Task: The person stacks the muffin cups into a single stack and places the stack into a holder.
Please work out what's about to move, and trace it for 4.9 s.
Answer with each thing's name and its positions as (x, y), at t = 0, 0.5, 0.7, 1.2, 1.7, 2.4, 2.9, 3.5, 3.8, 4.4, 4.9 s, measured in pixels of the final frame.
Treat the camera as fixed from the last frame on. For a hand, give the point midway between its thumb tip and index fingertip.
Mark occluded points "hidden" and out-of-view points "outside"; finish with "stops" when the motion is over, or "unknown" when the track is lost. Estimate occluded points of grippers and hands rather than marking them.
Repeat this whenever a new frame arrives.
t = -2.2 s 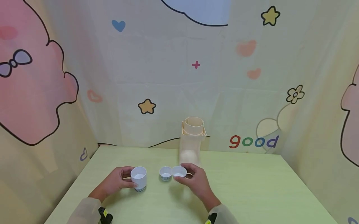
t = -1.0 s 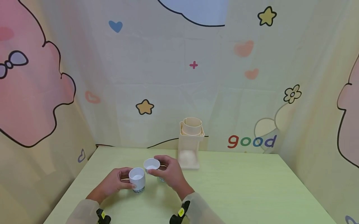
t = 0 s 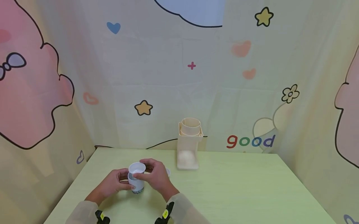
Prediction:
right hand: (141, 164) (140, 167) (139, 168) (140, 170) (140, 169) (162, 163) (166, 169) stops

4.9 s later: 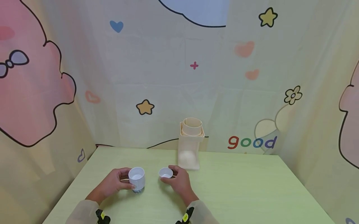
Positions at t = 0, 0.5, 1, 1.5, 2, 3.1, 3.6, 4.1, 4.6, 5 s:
white patterned muffin cup: (166, 174) (164, 173) (159, 170) (152, 166) (144, 166) (136, 171) (137, 173) (137, 173) hidden hidden
right hand: (168, 169) (165, 168) (161, 165) (155, 160) (147, 161) (140, 165) (140, 168) stops

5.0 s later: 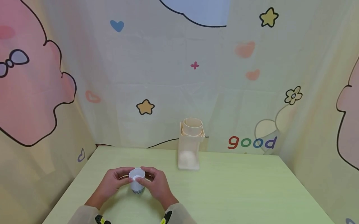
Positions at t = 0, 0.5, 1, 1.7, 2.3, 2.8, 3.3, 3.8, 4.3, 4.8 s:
stack of white patterned muffin cups: (137, 180) (137, 180) (137, 181) (138, 181) (144, 168) (150, 156) (154, 150) (159, 145) (165, 138) (173, 130)
left hand: (140, 170) (140, 170) (140, 170) (139, 170) (146, 158) (150, 146) (154, 139) (159, 135) (165, 129) (172, 122)
right hand: (143, 169) (143, 168) (144, 168) (145, 170) (151, 159) (157, 146) (161, 140) (166, 136) (172, 130) (180, 123)

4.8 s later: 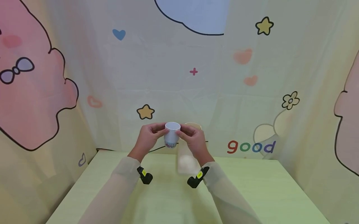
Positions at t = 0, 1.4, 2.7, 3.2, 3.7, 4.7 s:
stack of white patterned muffin cups: (172, 134) (192, 118) (194, 123) (194, 124) (193, 125) (192, 126)
left hand: (172, 126) (191, 111) (193, 118) (193, 120) (193, 123) (192, 125)
right hand: (179, 127) (198, 112) (199, 119) (199, 121) (198, 123) (197, 125)

